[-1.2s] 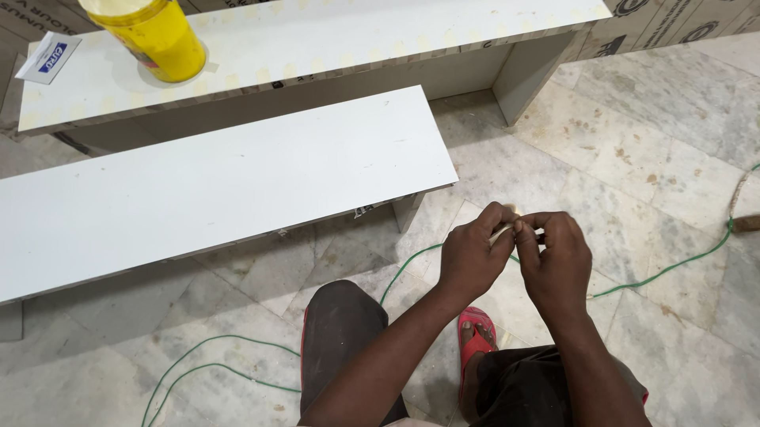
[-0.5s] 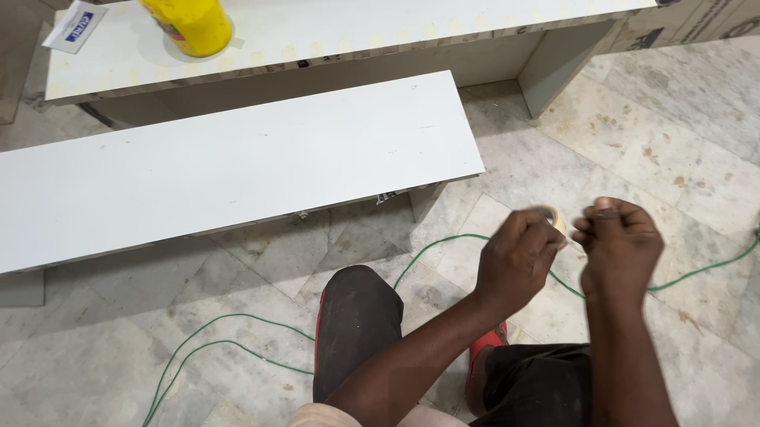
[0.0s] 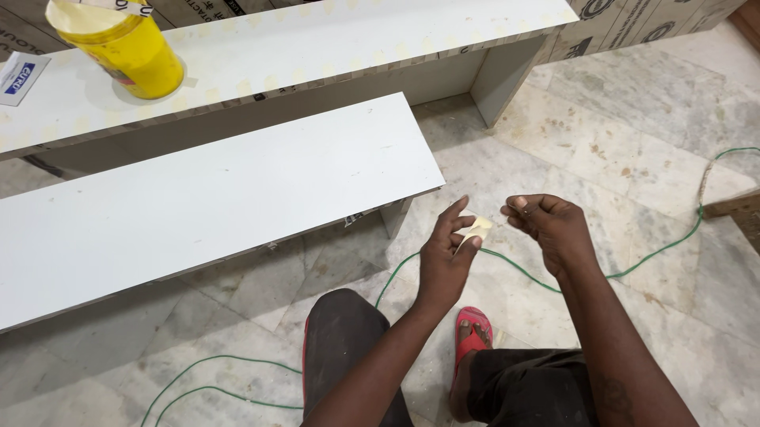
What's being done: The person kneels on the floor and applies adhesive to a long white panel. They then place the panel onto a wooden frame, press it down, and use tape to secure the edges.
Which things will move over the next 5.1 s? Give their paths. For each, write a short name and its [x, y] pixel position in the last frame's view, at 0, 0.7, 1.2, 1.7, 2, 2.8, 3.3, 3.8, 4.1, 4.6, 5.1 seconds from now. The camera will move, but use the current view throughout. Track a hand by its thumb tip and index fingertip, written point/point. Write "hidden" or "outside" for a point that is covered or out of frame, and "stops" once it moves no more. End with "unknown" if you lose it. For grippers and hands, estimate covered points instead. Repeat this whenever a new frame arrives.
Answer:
roll of masking tape: [474, 234] [473, 236] [461, 233] [456, 236] [435, 234] [445, 237] [442, 237] [432, 240] [427, 238] [428, 232] [445, 217]
left hand: [479, 240]/[466, 201] [478, 248]/[472, 217] [463, 225]/[460, 220] [446, 207]/[436, 209] [429, 174]/[419, 176] [428, 180]/[422, 178] [429, 178]/[422, 178] [431, 178]/[415, 170] [430, 173]/[417, 169] [440, 191]/[433, 175] [440, 194]/[439, 180]
right hand: [522, 203]/[517, 200] [511, 197]/[512, 193] [488, 209]/[493, 207] [453, 242]/[454, 237] [440, 214]/[447, 208] [439, 217]/[439, 208] [439, 217]/[439, 208] [437, 220]/[432, 216] [437, 214]/[429, 213] [435, 208]/[426, 211] [442, 198]/[436, 201]

